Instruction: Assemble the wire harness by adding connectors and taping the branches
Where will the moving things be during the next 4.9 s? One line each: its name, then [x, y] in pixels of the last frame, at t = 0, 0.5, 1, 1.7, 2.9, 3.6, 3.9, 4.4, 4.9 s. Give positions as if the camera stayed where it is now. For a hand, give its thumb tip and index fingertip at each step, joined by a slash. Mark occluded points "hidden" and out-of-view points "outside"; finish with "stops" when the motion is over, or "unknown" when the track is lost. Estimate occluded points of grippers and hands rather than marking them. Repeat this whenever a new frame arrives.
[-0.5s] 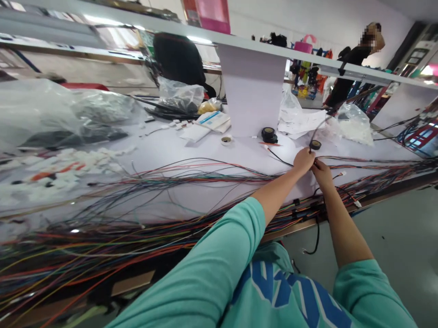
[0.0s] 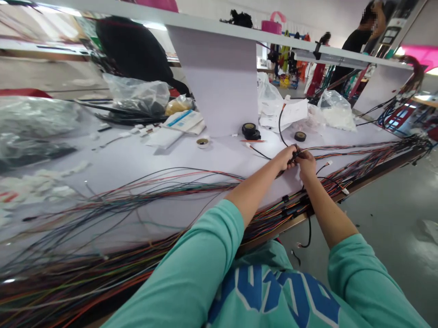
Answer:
large black tape roll: [296, 157] [297, 147] [307, 145] [301, 170] [300, 164] [312, 172] [290, 170] [288, 168] [288, 167]
multicolored wire harness with black branch: [294, 153] [292, 156] [291, 158] [295, 155] [296, 150] [284, 157] [281, 162] [280, 164] [280, 169]
left hand: [296, 151]/[297, 155] [297, 154]/[298, 156] [295, 150]/[294, 154] [299, 150]/[297, 155] [300, 148]/[295, 148] [285, 161]/[284, 164] [279, 168]/[280, 169] [275, 166]/[277, 168] [273, 170]/[276, 172]
right hand: [295, 156]/[297, 150] [298, 146]/[305, 142] [311, 147]/[317, 140] [298, 157]/[299, 160] [293, 156]/[292, 160] [310, 164]/[305, 164] [297, 154]/[290, 158] [294, 162]/[290, 158] [293, 164]/[290, 159]

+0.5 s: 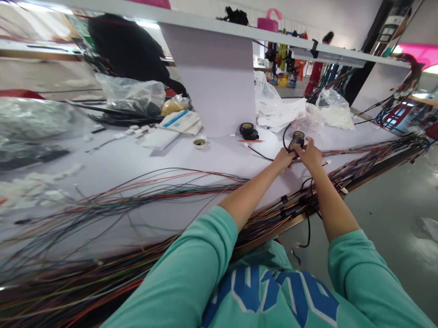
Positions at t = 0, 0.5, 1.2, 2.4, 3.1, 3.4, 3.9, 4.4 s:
large black tape roll: [296, 147] [306, 145] [299, 171] [299, 164] [310, 172] [288, 171] [286, 168] [286, 167]
multicolored wire harness with black branch: [290, 157] [289, 158] [293, 155] [294, 151] [282, 157] [280, 162] [278, 165] [278, 169]
left hand: [296, 154]/[296, 156] [293, 150]/[293, 155] [298, 150]/[295, 155] [298, 148]/[294, 149] [284, 162]/[282, 165] [278, 168]/[278, 170] [274, 166]/[276, 168] [272, 171]/[275, 172]
right hand: [296, 146]/[303, 142] [310, 147]/[315, 140] [296, 157]/[297, 161] [291, 156]/[291, 160] [308, 164]/[304, 165] [295, 154]/[289, 159] [292, 162]/[289, 159] [291, 165]/[289, 159]

